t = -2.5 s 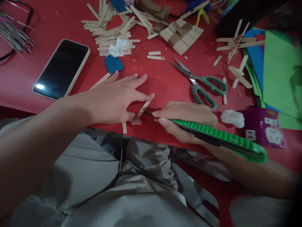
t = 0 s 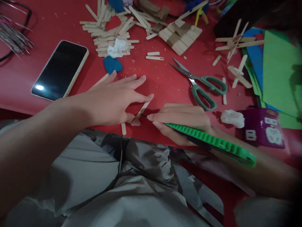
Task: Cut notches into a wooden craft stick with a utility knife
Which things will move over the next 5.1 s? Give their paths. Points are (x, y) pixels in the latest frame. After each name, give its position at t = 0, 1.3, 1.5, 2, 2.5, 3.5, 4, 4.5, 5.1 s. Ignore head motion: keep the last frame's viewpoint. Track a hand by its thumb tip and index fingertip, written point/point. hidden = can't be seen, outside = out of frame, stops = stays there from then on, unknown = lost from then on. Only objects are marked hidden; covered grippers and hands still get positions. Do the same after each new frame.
green utility knife: (204, 139) (204, 139) (204, 140) (217, 128) (225, 122) (226, 129) stops
short wooden craft stick: (143, 110) (143, 110) (142, 110) (143, 110) (148, 109) stops
left hand: (139, 120)/(151, 101) (138, 120)/(149, 100) (138, 120)/(150, 101) (140, 121)/(150, 100) (153, 114)/(153, 89) (148, 110)/(147, 89) (146, 110)/(146, 89) (144, 111)/(149, 90) (148, 111)/(150, 90)
right hand: (155, 124)/(149, 129) (155, 125)/(149, 132) (155, 126)/(148, 132) (157, 118)/(153, 117) (162, 103)/(160, 107) (164, 107)/(158, 112) (163, 108)/(158, 114) (165, 108)/(160, 115) (163, 107)/(157, 115)

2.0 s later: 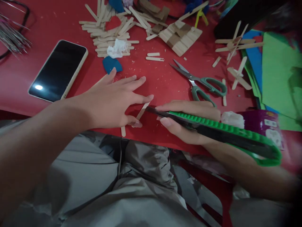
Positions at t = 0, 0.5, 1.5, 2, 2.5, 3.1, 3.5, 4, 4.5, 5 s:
green utility knife: (218, 131) (227, 125) (228, 131) (228, 133) (227, 134) stops
short wooden craft stick: (143, 111) (148, 110) stops
left hand: (140, 122)/(150, 101) (153, 115)/(153, 90) (148, 111)/(147, 90) (146, 111)/(146, 89) (144, 112)/(149, 91) (147, 113)/(150, 91) (151, 110)/(148, 89) (145, 114)/(151, 92) (144, 112)/(149, 90) (143, 114)/(149, 90)
right hand: (157, 120)/(153, 119) (162, 104)/(160, 109) (164, 108)/(159, 114) (164, 109)/(158, 115) (165, 109)/(160, 116) (163, 109)/(157, 116) (164, 109)/(159, 117) (163, 108)/(159, 115) (163, 109)/(159, 117) (164, 109)/(158, 118)

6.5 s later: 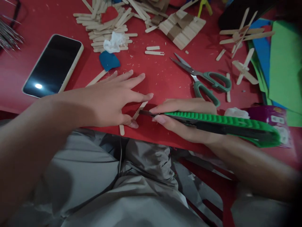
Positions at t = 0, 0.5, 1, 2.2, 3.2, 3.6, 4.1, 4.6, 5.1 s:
left hand: (134, 119)/(149, 101) (132, 117)/(148, 100) (134, 118)/(149, 100) (131, 119)/(150, 99) (141, 121)/(151, 100) (139, 120)/(150, 99) stops

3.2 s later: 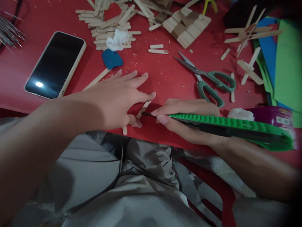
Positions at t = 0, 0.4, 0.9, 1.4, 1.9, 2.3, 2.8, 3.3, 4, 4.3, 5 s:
green utility knife: (223, 126) (218, 127) (221, 125) (219, 127) (223, 123) (224, 127) (225, 127) (230, 122) (215, 120) (220, 123) (219, 122)
right hand: (157, 115)/(150, 120) (154, 118)/(145, 120) (156, 114)/(147, 117) (156, 117)/(146, 122) (159, 114)/(150, 112) (158, 117)/(150, 121) (158, 119)/(151, 124) (160, 115)/(155, 118) (154, 114)/(148, 111) (158, 112)/(150, 117) (157, 112)/(149, 114)

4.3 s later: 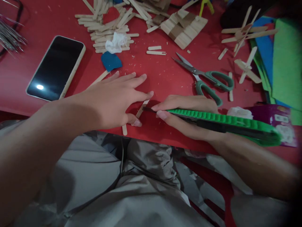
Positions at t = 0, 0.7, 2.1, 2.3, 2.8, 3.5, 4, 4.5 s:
green utility knife: (217, 122) (217, 122) (228, 125) (219, 123) (218, 123) (228, 126) (228, 108) (228, 103)
short wooden craft stick: (142, 109) (143, 110) (144, 111) (144, 111) (144, 111) (144, 111) (150, 112) (150, 112)
left hand: (139, 121)/(151, 97) (141, 121)/(152, 99) (139, 122)/(153, 99) (139, 119)/(152, 100) (137, 121)/(151, 99) (135, 120)/(150, 99) (145, 117)/(152, 93) (146, 117)/(150, 89)
right hand: (157, 112)/(150, 117) (157, 113)/(149, 114) (163, 116)/(157, 118) (160, 116)/(153, 115) (158, 117)/(150, 119) (161, 116)/(156, 122) (165, 104)/(162, 108) (166, 99)/(165, 108)

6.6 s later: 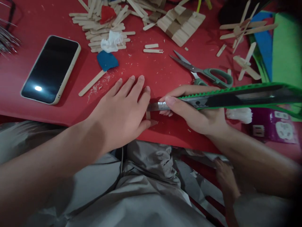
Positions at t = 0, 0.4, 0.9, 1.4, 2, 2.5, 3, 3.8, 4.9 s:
green utility knife: (226, 99) (226, 98) (221, 111) (221, 111) (221, 111) (217, 109) (216, 111) (216, 110) (214, 113)
left hand: (145, 116)/(148, 89) (144, 117)/(148, 90) (142, 122)/(153, 96) (145, 123)/(154, 96) (146, 123)/(153, 96) (140, 121)/(153, 94) (140, 121)/(152, 95) (141, 119)/(152, 95) (144, 121)/(153, 95)
right hand: (161, 98)/(162, 107) (163, 97)/(162, 106) (157, 111)/(152, 113) (156, 111)/(151, 114) (157, 112)/(152, 114) stops

